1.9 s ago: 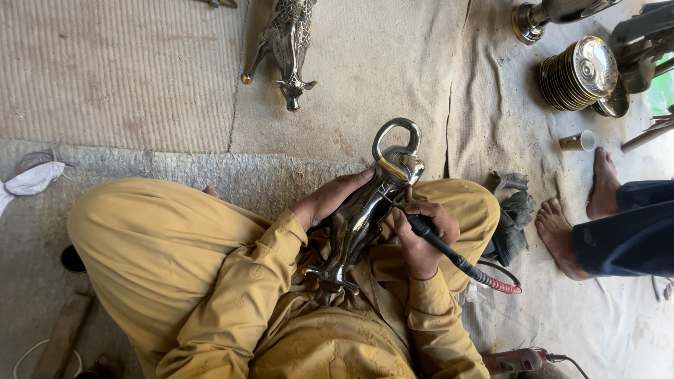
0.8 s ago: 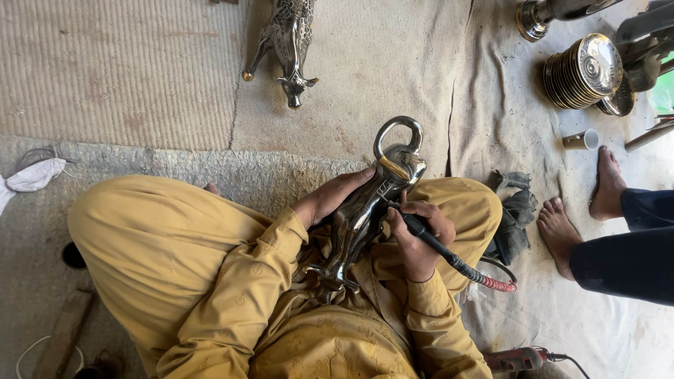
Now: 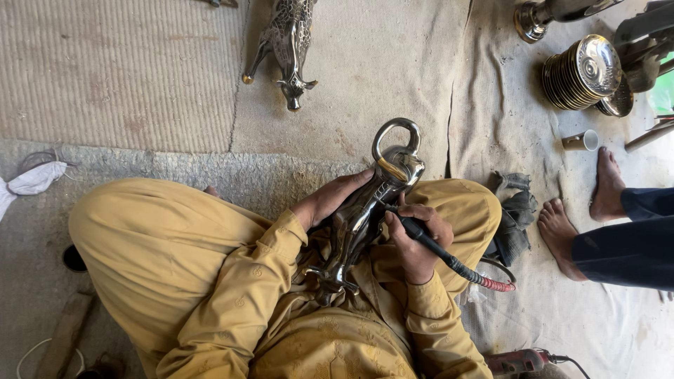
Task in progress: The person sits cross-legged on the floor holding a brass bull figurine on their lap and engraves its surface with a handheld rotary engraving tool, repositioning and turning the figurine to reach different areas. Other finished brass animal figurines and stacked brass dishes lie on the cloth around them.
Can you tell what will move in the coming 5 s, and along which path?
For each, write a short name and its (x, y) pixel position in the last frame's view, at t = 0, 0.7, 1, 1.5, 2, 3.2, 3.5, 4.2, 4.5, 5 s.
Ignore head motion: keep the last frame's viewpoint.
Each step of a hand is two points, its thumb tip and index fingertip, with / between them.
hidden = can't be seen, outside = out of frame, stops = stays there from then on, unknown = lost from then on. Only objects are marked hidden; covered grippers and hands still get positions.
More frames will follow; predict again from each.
right hand: (390, 213)/(402, 213) (390, 214)/(401, 214) (390, 217)/(401, 219) (387, 218)/(399, 216) (388, 223)/(398, 222) (405, 222)/(416, 223) (404, 215)/(417, 217) (406, 209)/(418, 213) (405, 209)/(417, 210) (401, 209)/(413, 211)

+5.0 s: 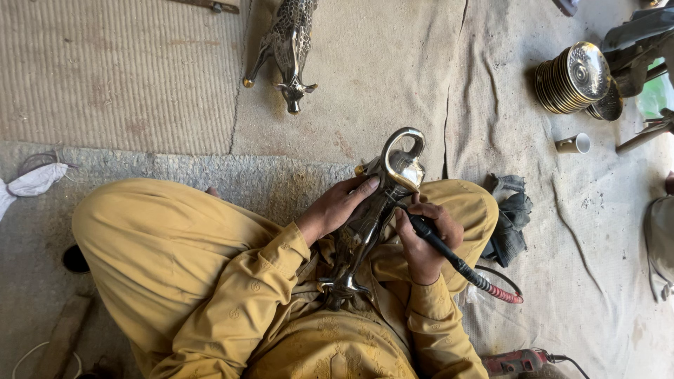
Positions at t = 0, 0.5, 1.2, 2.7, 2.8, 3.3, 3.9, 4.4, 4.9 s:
right hand: (400, 210)/(412, 212) (403, 211)/(412, 212) (405, 211)/(414, 213) (392, 221)/(403, 217) (393, 221)/(403, 218) (393, 221)/(403, 220) (399, 219)/(407, 220) (385, 224)/(396, 224) (394, 222)/(403, 222)

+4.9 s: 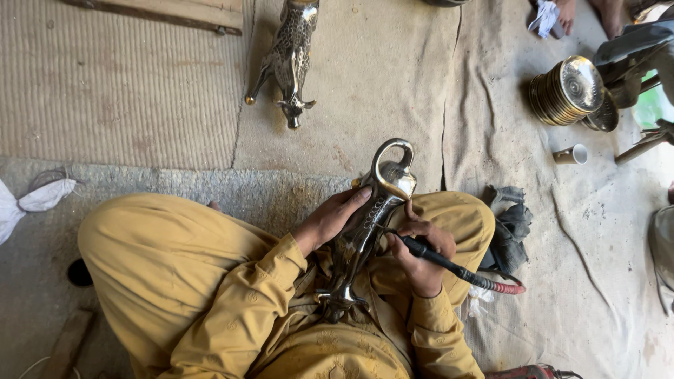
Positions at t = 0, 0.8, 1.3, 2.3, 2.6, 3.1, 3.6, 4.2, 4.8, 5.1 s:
shiny brass bull figurine: (362, 232) (351, 172) (349, 167) (351, 161) (352, 163) (352, 163) (346, 158) (380, 168) (383, 212) (374, 212)
black rotary engraving handpiece: (434, 256) (453, 249) (447, 245) (460, 242) (459, 241) (464, 245) (457, 243) (481, 256) (498, 256) (502, 259)
left hand: (367, 191)/(376, 194) (338, 130)/(344, 138) (345, 123)/(348, 141) (309, 128)/(330, 125) (360, 96)/(392, 96) (397, 143)/(354, 99) (357, 184)/(330, 155) (350, 191)/(367, 175) (346, 189)/(361, 197) (350, 184)/(362, 202)
right hand: (393, 233)/(401, 233) (421, 222)/(431, 223) (416, 221)/(424, 221) (431, 213)/(439, 215) (434, 213)/(443, 214) (442, 216)/(449, 219) (432, 213)/(441, 214) (451, 226)/(463, 226) (478, 225)/(487, 229) (479, 227)/(488, 230)

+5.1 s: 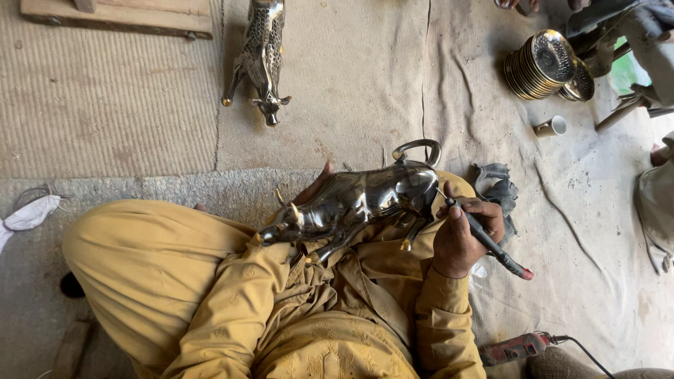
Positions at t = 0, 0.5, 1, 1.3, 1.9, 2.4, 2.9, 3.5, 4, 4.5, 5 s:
shiny brass bull figurine: (358, 202) (353, 208) (356, 213) (354, 206) (352, 206) (354, 208) (357, 220) (364, 185) (347, 156) (352, 176) (354, 182)
black rotary engraving handpiece: (481, 235) (475, 245) (476, 251) (477, 253) (477, 255) (472, 255) (472, 251) (497, 257) (488, 250) (485, 248) (451, 218)
left hand: (334, 176)/(347, 194) (333, 166)/(344, 200) (338, 168)/(339, 206) (333, 163)/(341, 196) (335, 164)/(346, 194) (338, 171)/(347, 200) (335, 183)/(354, 216) (338, 198)/(357, 167) (347, 186)/(343, 130) (350, 205)/(353, 151) (351, 213)/(358, 160)
right hand: (457, 206)/(467, 208) (446, 214)/(458, 218) (445, 219)/(456, 222) (447, 221)/(460, 223) (448, 222)/(459, 225) (440, 223)/(453, 225) (440, 221)/(453, 223) (469, 221)/(485, 226) (462, 217)/(477, 221) (458, 217)/(472, 218) (415, 187)/(426, 186)

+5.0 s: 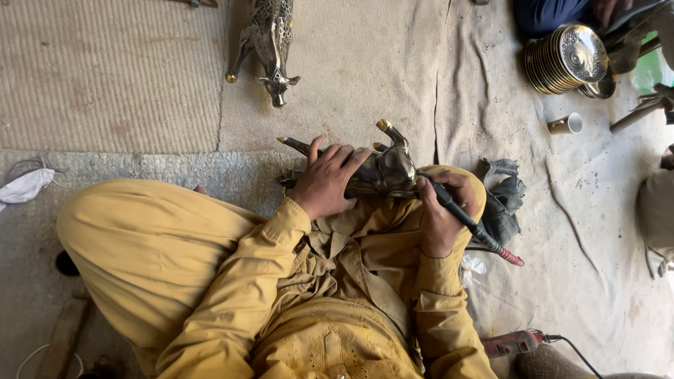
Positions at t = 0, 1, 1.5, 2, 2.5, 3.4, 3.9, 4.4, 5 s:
shiny brass bull figurine: (361, 171) (347, 171) (363, 156) (353, 157) stops
black rotary engraving handpiece: (459, 214) (442, 239) (445, 251) (455, 260) (545, 262) (431, 233) stops
left hand: (355, 201)/(367, 148) (305, 156)/(309, 153) (329, 144)/(321, 135) (329, 139)/(333, 124) (335, 151)/(322, 115) (335, 162)/(323, 120) stops
right hand: (425, 180)/(436, 180) (409, 212)/(420, 213) (415, 231)/(428, 230) (421, 237)/(433, 239) (529, 226)/(540, 227) (394, 204)/(405, 203) (396, 201)/(406, 199) (389, 209)/(399, 206) (389, 217)/(399, 214)

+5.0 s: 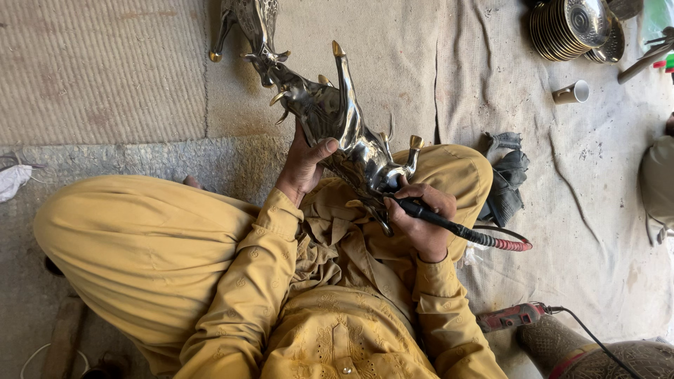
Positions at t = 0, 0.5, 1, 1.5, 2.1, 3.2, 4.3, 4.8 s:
right hand: (390, 199)/(399, 195) (405, 186)/(416, 187) (402, 189)/(412, 190) (396, 196)/(404, 196) (389, 198)/(397, 197) (391, 181)/(402, 179) (384, 193)/(395, 190) (384, 195)/(392, 192)

